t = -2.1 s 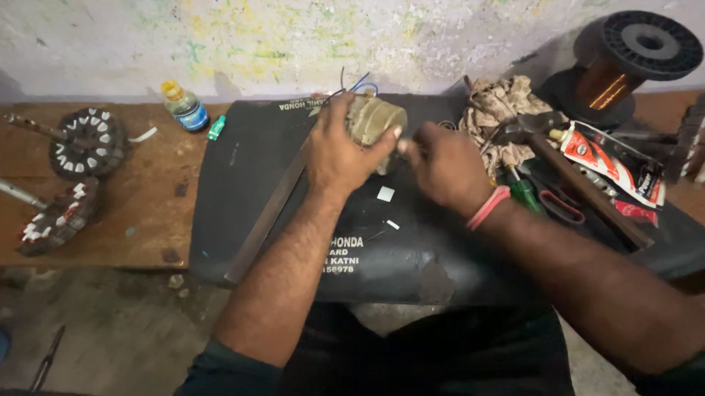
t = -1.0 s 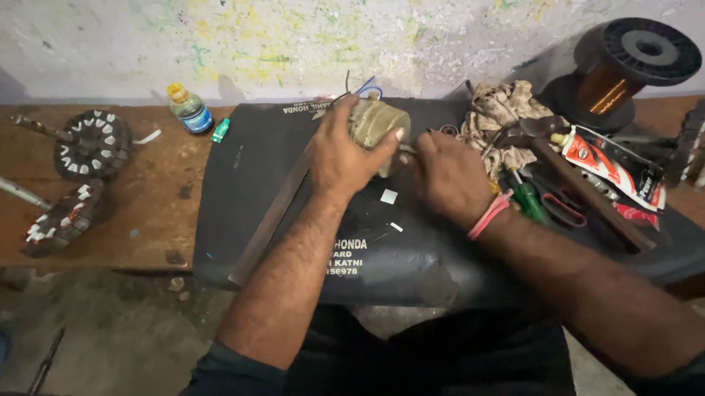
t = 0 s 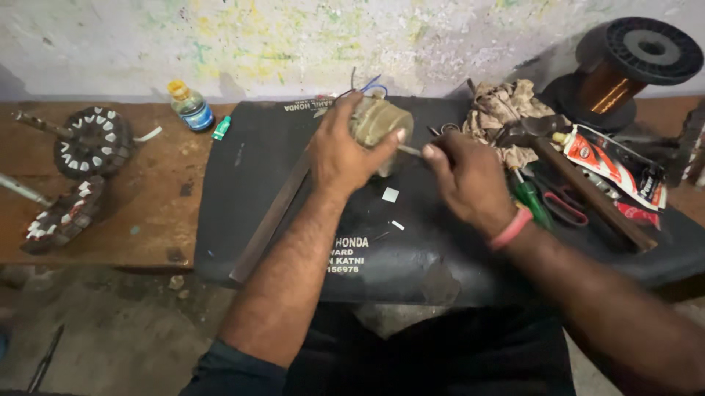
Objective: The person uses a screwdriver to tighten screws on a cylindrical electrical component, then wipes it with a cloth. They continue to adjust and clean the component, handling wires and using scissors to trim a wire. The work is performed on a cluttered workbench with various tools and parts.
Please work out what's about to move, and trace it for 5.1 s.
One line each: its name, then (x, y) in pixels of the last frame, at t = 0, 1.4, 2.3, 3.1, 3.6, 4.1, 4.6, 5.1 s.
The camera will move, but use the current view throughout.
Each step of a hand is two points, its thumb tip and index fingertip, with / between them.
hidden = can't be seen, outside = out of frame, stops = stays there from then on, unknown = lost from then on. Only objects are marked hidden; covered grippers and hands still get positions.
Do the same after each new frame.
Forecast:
cylindrical metal motor with shaft: (380, 129) (395, 138) (397, 144) (394, 144) (399, 142) (401, 142) (397, 142) (389, 147)
green-handled flat screwdriver: hidden (521, 181) (463, 174) (462, 173) (460, 170) (461, 173) (459, 167) (437, 210)
left hand: (396, 136)/(357, 93) (432, 146)/(404, 100) (427, 149)/(406, 111) (429, 148)/(407, 110) (429, 146)/(408, 111) (429, 147)/(407, 112) (431, 140)/(404, 104) (392, 190)/(353, 125)
right hand: (431, 153)/(438, 156) (544, 225)/(546, 196) (470, 201)/(480, 178) (468, 197)/(479, 177) (456, 184)/(478, 189) (459, 184)/(479, 191) (459, 170)/(469, 179) (445, 227)/(455, 221)

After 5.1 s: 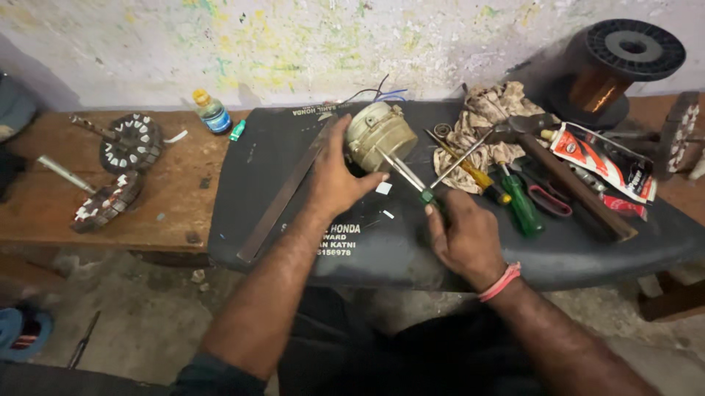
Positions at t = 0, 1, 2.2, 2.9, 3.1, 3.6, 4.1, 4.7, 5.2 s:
cylindrical metal motor with shaft: (379, 135) (380, 134) (382, 134) (381, 132) (383, 132) (382, 137) (390, 133) (398, 129) (399, 131)
green-handled flat screwdriver: (423, 192) (415, 194) (418, 190) (412, 192) (413, 191) (430, 188) (468, 170) (465, 173) (460, 174)
left hand: (384, 176)/(346, 116) (390, 172)/(354, 137) (388, 171)/(354, 140) (391, 168)/(356, 143) (392, 168)/(358, 144) (393, 176)/(349, 121) (401, 155)/(375, 77) (419, 154)/(409, 97) (415, 156)/(408, 98)
right hand: (431, 207)/(440, 202) (420, 207)/(429, 202) (421, 202)/(433, 194) (407, 198)/(434, 201) (407, 198)/(434, 203) (425, 197)/(447, 197) (461, 184)/(479, 194) (461, 186)/(478, 198) (461, 193)/(473, 173)

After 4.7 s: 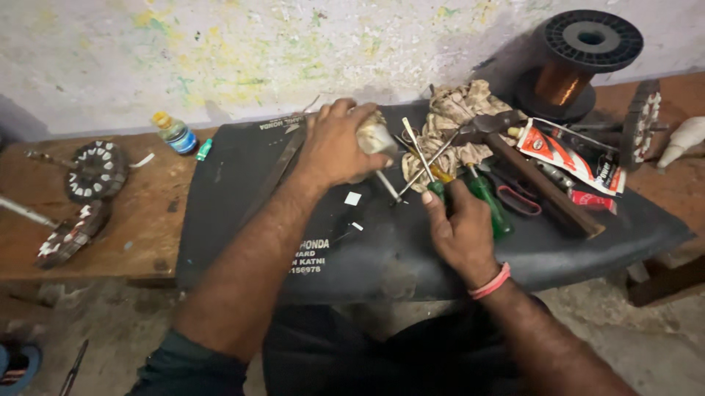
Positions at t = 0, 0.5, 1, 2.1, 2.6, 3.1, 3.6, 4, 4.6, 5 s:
cylindrical metal motor with shaft: (363, 140) (365, 142) (358, 144) (354, 145) (352, 146) (352, 147) (356, 146) (355, 146) (345, 143) (341, 147)
green-handled flat screwdriver: (432, 179) (426, 181) (420, 183) (407, 171) (407, 172) (409, 171) (412, 173) (410, 173) (427, 171) (394, 199)
left hand: (386, 163)/(372, 108) (382, 166)/(371, 109) (382, 166)/(361, 114) (384, 156)/(357, 121) (382, 156)/(356, 119) (383, 159)/(359, 121) (383, 155)/(361, 120) (382, 157)/(360, 123) (387, 138)/(343, 102) (356, 183)/(314, 145)
right hand: (428, 193)/(447, 204) (428, 200)/(439, 179) (425, 203)/(433, 183) (411, 198)/(417, 175) (413, 198)/(417, 173) (413, 183)/(427, 181) (411, 179)/(430, 187) (411, 179)/(425, 190) (420, 183)/(434, 199) (400, 211)/(405, 197)

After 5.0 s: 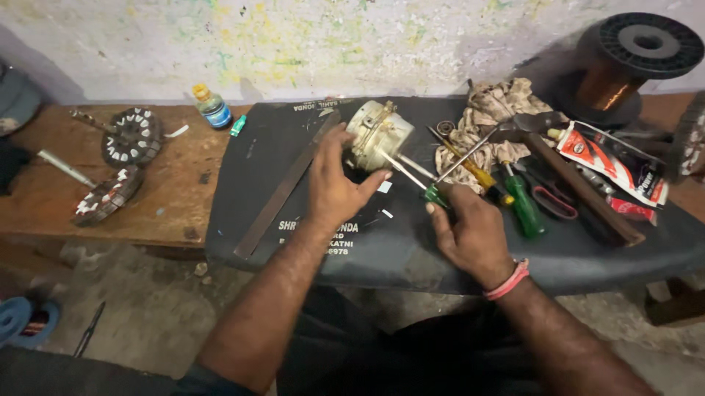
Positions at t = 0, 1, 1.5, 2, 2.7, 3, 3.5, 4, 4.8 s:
green-handled flat screwdriver: (427, 191) (416, 191) stops
right hand: (432, 204)/(439, 190) (423, 205)/(428, 191) (419, 200)/(425, 200) (421, 199)/(428, 203) (411, 201)/(431, 203) (409, 198)/(432, 203) (409, 191)/(427, 205) (410, 200)/(434, 197) (412, 198)/(432, 197)

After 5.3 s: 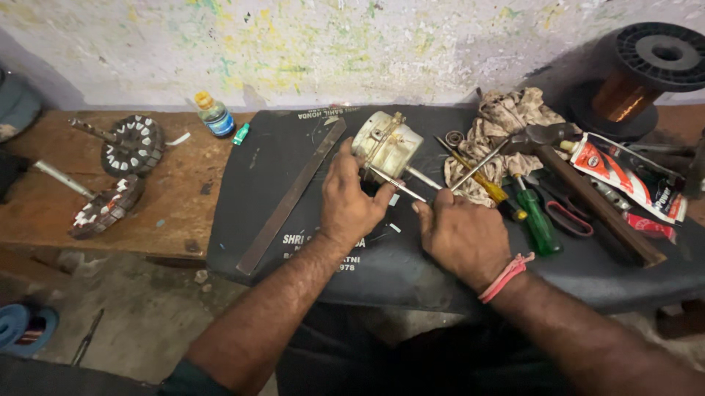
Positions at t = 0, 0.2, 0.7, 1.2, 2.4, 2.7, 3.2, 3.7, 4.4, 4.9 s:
cylindrical metal motor with shaft: (387, 145) (387, 145) (386, 146) (385, 142) (397, 162) stops
green-handled flat screwdriver: (423, 201) (424, 200) (418, 211) (486, 200) (489, 197) (490, 194) (489, 195) (486, 199) stops
left hand: (395, 183)/(349, 137) (396, 185)/(349, 137) (398, 181)/(356, 142) (398, 151)/(352, 112) (406, 55)/(433, 77) (422, 78)/(404, 63) (411, 102)/(418, 92) (398, 124)/(401, 113) (402, 126)/(399, 116) (401, 127)/(414, 113)
right hand: (417, 207)/(446, 213) (416, 206)/(444, 213) (407, 206)/(432, 222) (476, 212)/(487, 186) (469, 215)/(484, 196) (469, 215)/(483, 197) (466, 215)/(482, 199) (466, 216)/(481, 199) (467, 218)/(480, 200) (466, 218)/(483, 207)

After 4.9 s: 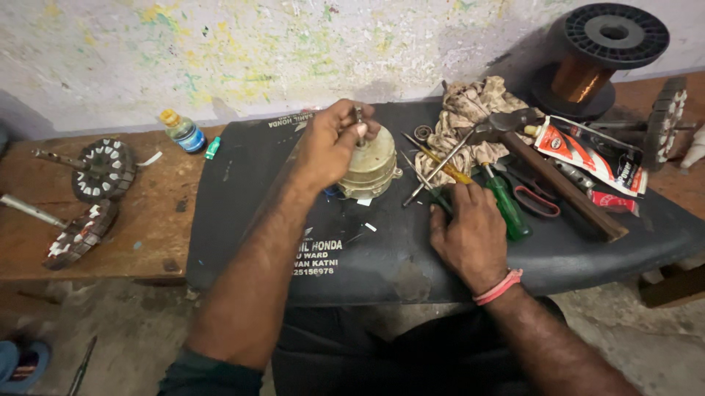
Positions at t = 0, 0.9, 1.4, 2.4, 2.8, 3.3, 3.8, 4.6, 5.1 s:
green-handled flat screwdriver: (431, 189) (431, 186) (429, 185) (410, 199) (410, 199) (410, 199) (410, 199) hidden hidden
stained beige cloth: (468, 119) (468, 119) (468, 119) (462, 116) (463, 130) (468, 117) (488, 70) (417, 123) (395, 186)
left hand: (365, 125)/(376, 110) (383, 116)/(354, 116) (368, 117)/(357, 111) (323, 142)/(291, 120) (324, 143)/(309, 129) (315, 139)/(304, 129) (350, 156)/(352, 139) (358, 154)/(418, 128) (334, 123)/(371, 78)
right hand: (436, 207)/(451, 195) (432, 207)/(446, 194) (432, 207)/(447, 193) (456, 107)/(486, 77) (462, 103)/(477, 97) unknown

